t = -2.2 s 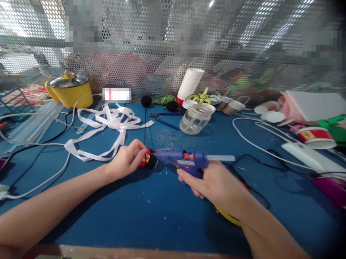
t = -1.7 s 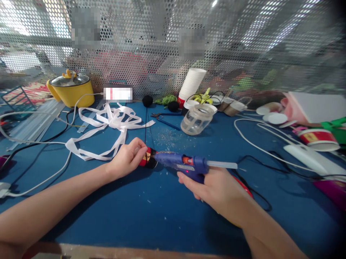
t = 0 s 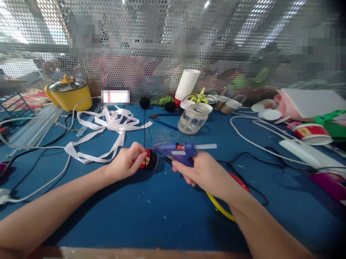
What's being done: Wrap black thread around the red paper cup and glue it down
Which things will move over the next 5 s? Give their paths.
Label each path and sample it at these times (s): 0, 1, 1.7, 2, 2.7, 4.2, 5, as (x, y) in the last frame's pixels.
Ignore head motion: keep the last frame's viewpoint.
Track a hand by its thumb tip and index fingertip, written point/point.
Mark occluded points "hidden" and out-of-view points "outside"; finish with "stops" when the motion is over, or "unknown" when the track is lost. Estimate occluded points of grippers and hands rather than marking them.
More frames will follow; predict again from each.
blue hot glue gun: (178, 151) hidden (206, 108) stops
red paper cup with black wrapping: (148, 160) (146, 159) (148, 159) (148, 162) (147, 163) (153, 171) (141, 153)
black thread: (144, 128) (142, 128) (143, 128) (144, 130) (157, 131) (150, 135) (146, 131)
left hand: (144, 154)/(145, 155) (143, 149)/(142, 151) (144, 152)/(144, 153) (145, 155)/(145, 156) (146, 151)/(143, 152) (149, 164)/(149, 163) (137, 140)/(137, 139)

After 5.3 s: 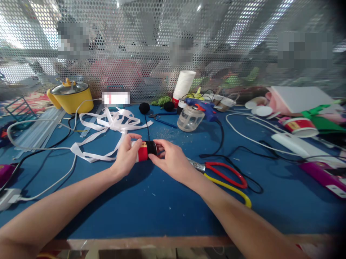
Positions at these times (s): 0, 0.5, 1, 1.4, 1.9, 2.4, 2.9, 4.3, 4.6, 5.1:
blue hot glue gun: (202, 107) (202, 107) (202, 107) (202, 107) (202, 107) (202, 107) (211, 97) (177, 153) (180, 150) (180, 146)
red paper cup with black wrapping: (145, 150) (148, 147) (145, 149) (146, 151) (148, 157) (148, 156) (148, 154) (146, 150) stops
black thread: (148, 130) (148, 126) (143, 124) (144, 126) (144, 127) (144, 128) (143, 127) (143, 124) stops
left hand: (141, 139)/(140, 138) (146, 144)/(144, 136) (145, 137)/(147, 139) (146, 142)/(145, 144) (148, 145)/(149, 149) (146, 145)/(145, 150) (145, 144)/(145, 148) (140, 142)/(141, 144) (139, 141)/(140, 144) (143, 136)/(142, 141)
right hand: (150, 154)/(150, 142) (157, 140)/(152, 140) (153, 153)/(150, 134) (154, 147)/(146, 144) (156, 144)/(150, 144) (214, 99)/(217, 109) (204, 107)/(206, 110) (167, 157)/(181, 172) (170, 156)/(182, 173) (170, 154)/(174, 164)

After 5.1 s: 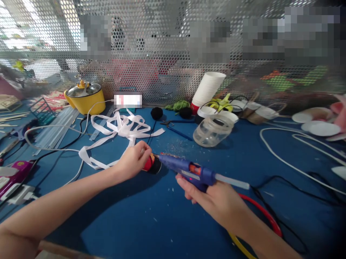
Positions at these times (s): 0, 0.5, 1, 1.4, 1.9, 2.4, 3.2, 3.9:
blue hot glue gun: (191, 171) (188, 173) (183, 178) (183, 179) (183, 180) (186, 179) (189, 179) (190, 171)
left hand: (150, 149)/(149, 154) (149, 147)/(148, 152) (151, 149)/(149, 153) (150, 150)/(149, 154) (150, 150)/(149, 154) (151, 152)/(150, 156) (151, 155)/(151, 157) (152, 158)/(152, 160)
right hand: (178, 179)/(182, 190) (177, 182)/(183, 192) (177, 180)/(175, 184) (180, 181)/(179, 182) (178, 185)/(179, 186) (182, 181)/(180, 180) (183, 180)/(181, 186) (184, 179)/(180, 184)

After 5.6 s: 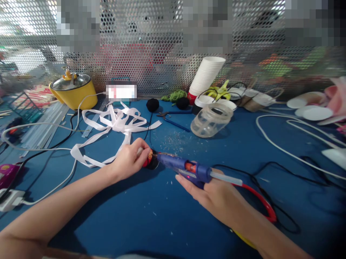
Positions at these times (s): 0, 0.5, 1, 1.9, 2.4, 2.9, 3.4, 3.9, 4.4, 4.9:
blue hot glue gun: (188, 169) (182, 178) (185, 176) (190, 161) (190, 168) (197, 161) (247, 105) (236, 111) stops
black thread: (149, 128) (149, 127) (149, 127) (150, 130) (150, 128) (150, 127) (151, 128) (149, 127) (152, 132) (153, 134)
left hand: (148, 149)/(147, 151) (147, 145)/(146, 150) (148, 147)/(147, 151) (149, 158)/(150, 160) (148, 151)/(147, 153) (147, 147)/(145, 150) (148, 149)/(146, 152) (148, 150)/(147, 152) (155, 166)/(157, 169) (158, 171)/(159, 173)
right hand: (182, 173)/(176, 177) (177, 179)/(178, 184) (179, 176)/(177, 177) (178, 168)/(193, 186) (179, 176)/(191, 193) (184, 172)/(185, 174) (237, 109)/(233, 118) (252, 105)/(250, 113) (150, 150)/(149, 154) (152, 153)/(153, 154)

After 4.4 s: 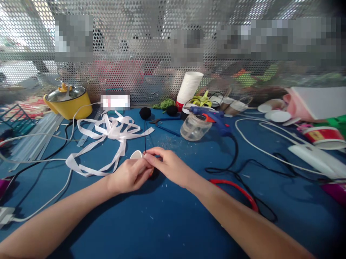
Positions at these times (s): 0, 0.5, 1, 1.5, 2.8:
red paper cup with black wrapping: (148, 167) (148, 167) (147, 167) (149, 170) (153, 173)
black thread: (145, 138) (146, 140) (145, 137) (155, 139) (154, 140)
left hand: (149, 170)/(151, 173) (152, 174)/(153, 176) (147, 156)/(146, 157) (148, 160)/(147, 159) (149, 167)/(149, 165)
right hand: (144, 155)/(143, 158) (146, 158)/(147, 159) (154, 147)/(157, 149) (152, 149)/(155, 153) (150, 151)/(155, 158)

